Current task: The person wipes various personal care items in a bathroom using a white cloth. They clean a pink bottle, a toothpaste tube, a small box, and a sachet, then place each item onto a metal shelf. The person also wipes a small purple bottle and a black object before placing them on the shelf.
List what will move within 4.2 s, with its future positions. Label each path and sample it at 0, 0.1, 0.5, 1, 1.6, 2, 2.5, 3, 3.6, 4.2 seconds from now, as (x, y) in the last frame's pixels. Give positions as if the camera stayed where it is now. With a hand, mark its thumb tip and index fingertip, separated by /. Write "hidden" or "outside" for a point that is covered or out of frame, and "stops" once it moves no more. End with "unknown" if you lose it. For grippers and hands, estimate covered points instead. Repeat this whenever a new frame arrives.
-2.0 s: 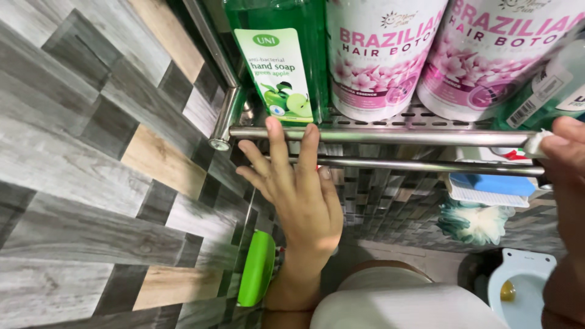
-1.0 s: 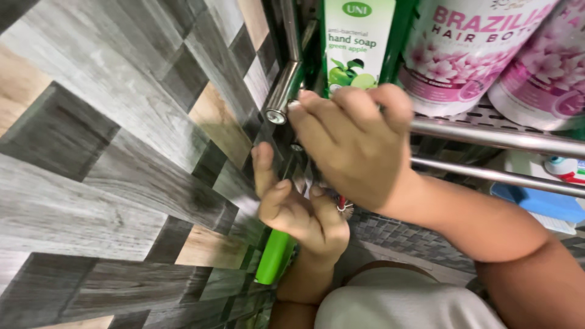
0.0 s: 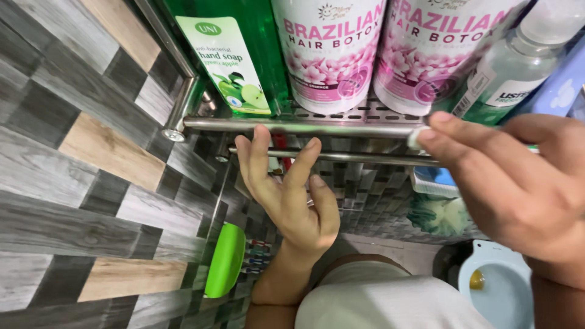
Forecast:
small crumpled white tissue wad: (418, 138) (441, 139) (497, 138) (427, 229) (422, 323) outside outside outside outside outside
left hand: (312, 180)/(313, 144) (314, 180)/(317, 145) (327, 194)/(332, 173) (338, 232)/(344, 217) outside/(365, 322) outside outside outside outside outside
right hand: (448, 145)/(427, 130) (472, 146)/(452, 130) (507, 153)/(513, 152) (430, 226)/(444, 226) outside/(426, 326) outside outside outside outside outside

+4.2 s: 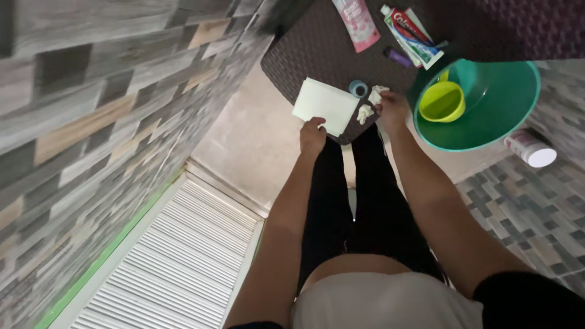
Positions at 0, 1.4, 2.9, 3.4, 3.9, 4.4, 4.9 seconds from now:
pink and white lotion bottle: (356, 20) (356, 20) (356, 20) (353, 9) (356, 2) (397, 0) (531, 67)
white tissue sheet: (325, 106) (325, 102) (354, 71) (423, 63) (435, 66) (440, 86) (513, 168)
left hand: (323, 126)/(323, 119) (332, 85)/(333, 85) (354, 68)/(355, 64) (364, 25)/(330, 23) (377, 23)/(358, 25) (417, 54)/(398, 30) (428, 122)/(475, 72)
right hand: (380, 92)/(379, 85) (364, 116)/(362, 112) (349, 85)/(368, 50) (422, 72)/(430, 57) (444, 70)/(444, 64) (465, 83)/(491, 62) (481, 179)/(545, 160)

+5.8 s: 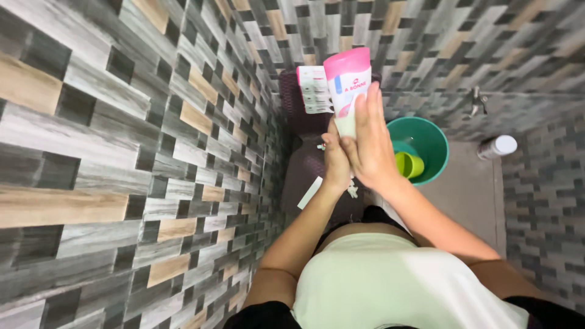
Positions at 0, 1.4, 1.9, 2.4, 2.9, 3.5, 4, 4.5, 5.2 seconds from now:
pink and white lotion bottle: (349, 91) (519, 144) (479, 142) (466, 147) (469, 125) (464, 140) (465, 147) (460, 143) (460, 144)
white tissue sheet: (346, 126) (509, 178) (485, 180) (478, 144) (470, 173) (506, 192) (491, 209) (538, 200) (487, 194)
left hand: (321, 138)/(345, 107) (506, 158)/(499, 122) (455, 129)/(496, 125) (451, 131)/(486, 132) (479, 119)/(488, 110) (448, 106)/(484, 123) (444, 116)/(482, 136) (419, 112)/(476, 120) (418, 114)/(473, 121)
right hand: (345, 138)/(364, 96) (523, 158)/(488, 147) (475, 179)/(512, 144) (479, 160)/(509, 111) (460, 192)/(498, 146) (515, 201)/(503, 163) (496, 190)/(489, 190) (566, 206)/(569, 181) (491, 205)/(495, 200)

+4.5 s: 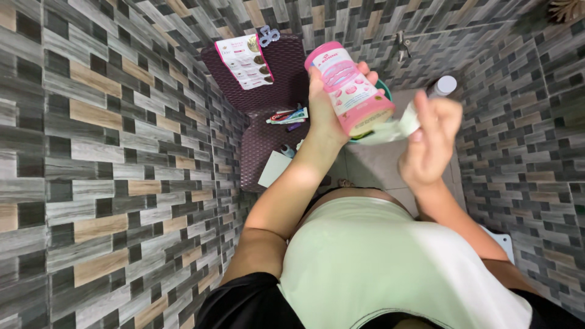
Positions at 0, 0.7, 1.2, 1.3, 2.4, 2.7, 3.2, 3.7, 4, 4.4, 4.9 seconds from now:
pink and white lotion bottle: (349, 90) (350, 90) (346, 67) (348, 71) (351, 84) (382, 66) (367, 69) (385, 73) (387, 71) (381, 67) (382, 64)
white tissue sheet: (393, 129) (365, 133) (372, 121) (362, 132) (365, 127) (378, 117) (375, 123) (382, 130) (371, 126) (375, 120) (376, 118)
left hand: (308, 67)/(358, 64) (309, 68)/(357, 65) (317, 71)/(366, 53) (319, 75)/(363, 57) (319, 81)/(358, 73) (370, 109)/(361, 60) (379, 107)/(351, 64) (382, 115)/(351, 60) (370, 106)/(341, 62) (396, 142)/(343, 60) (381, 113)/(357, 65)
right hand: (415, 129)/(413, 106) (373, 142)/(369, 137) (391, 115)/(391, 102) (369, 118)/(382, 84) (357, 127)/(355, 97) (364, 113)/(388, 79) (385, 110)/(393, 76) (407, 88)/(387, 70) (373, 104)/(371, 78) (399, 96)/(376, 78) (409, 100)/(385, 68)

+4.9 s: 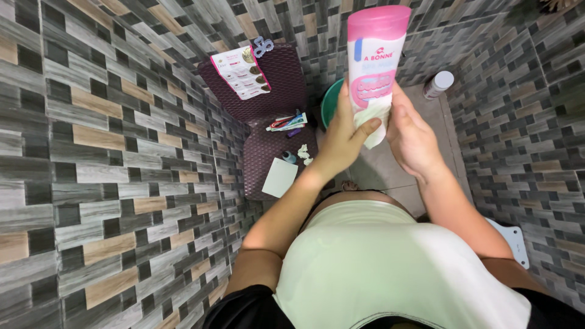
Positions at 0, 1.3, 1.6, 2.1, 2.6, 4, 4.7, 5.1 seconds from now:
pink and white lotion bottle: (375, 71) (359, 79) (362, 86) (339, 98) (353, 93) outside hidden hidden
white tissue sheet: (373, 124) (368, 118) (380, 112) (348, 117) (371, 107) outside outside hidden
left hand: (378, 118)/(351, 73) (355, 122)/(354, 95) (355, 111)/(350, 87) (331, 109)/(329, 81) (339, 87)/(348, 70) outside unknown
right hand: (404, 105)/(379, 75) (365, 120)/(380, 84) (378, 111)/(377, 91) (349, 110)/(367, 76) (368, 107)/(356, 100) outside outside unknown

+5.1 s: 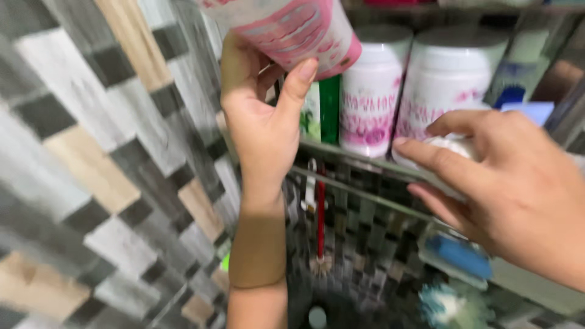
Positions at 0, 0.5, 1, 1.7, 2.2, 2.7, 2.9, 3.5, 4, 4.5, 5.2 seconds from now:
pink and white lotion bottle: (292, 29) outside outside outside outside outside outside hidden hidden hidden hidden
white tissue sheet: (450, 151) outside hidden hidden hidden hidden hidden (458, 272) outside outside outside
left hand: (312, 62)/(274, 29) outside outside outside unknown
right hand: (419, 185)/(403, 144) (391, 43)/outside (347, 8)/outside outside outside outside (352, 27)/outside (445, 268)/(414, 237) outside outside outside

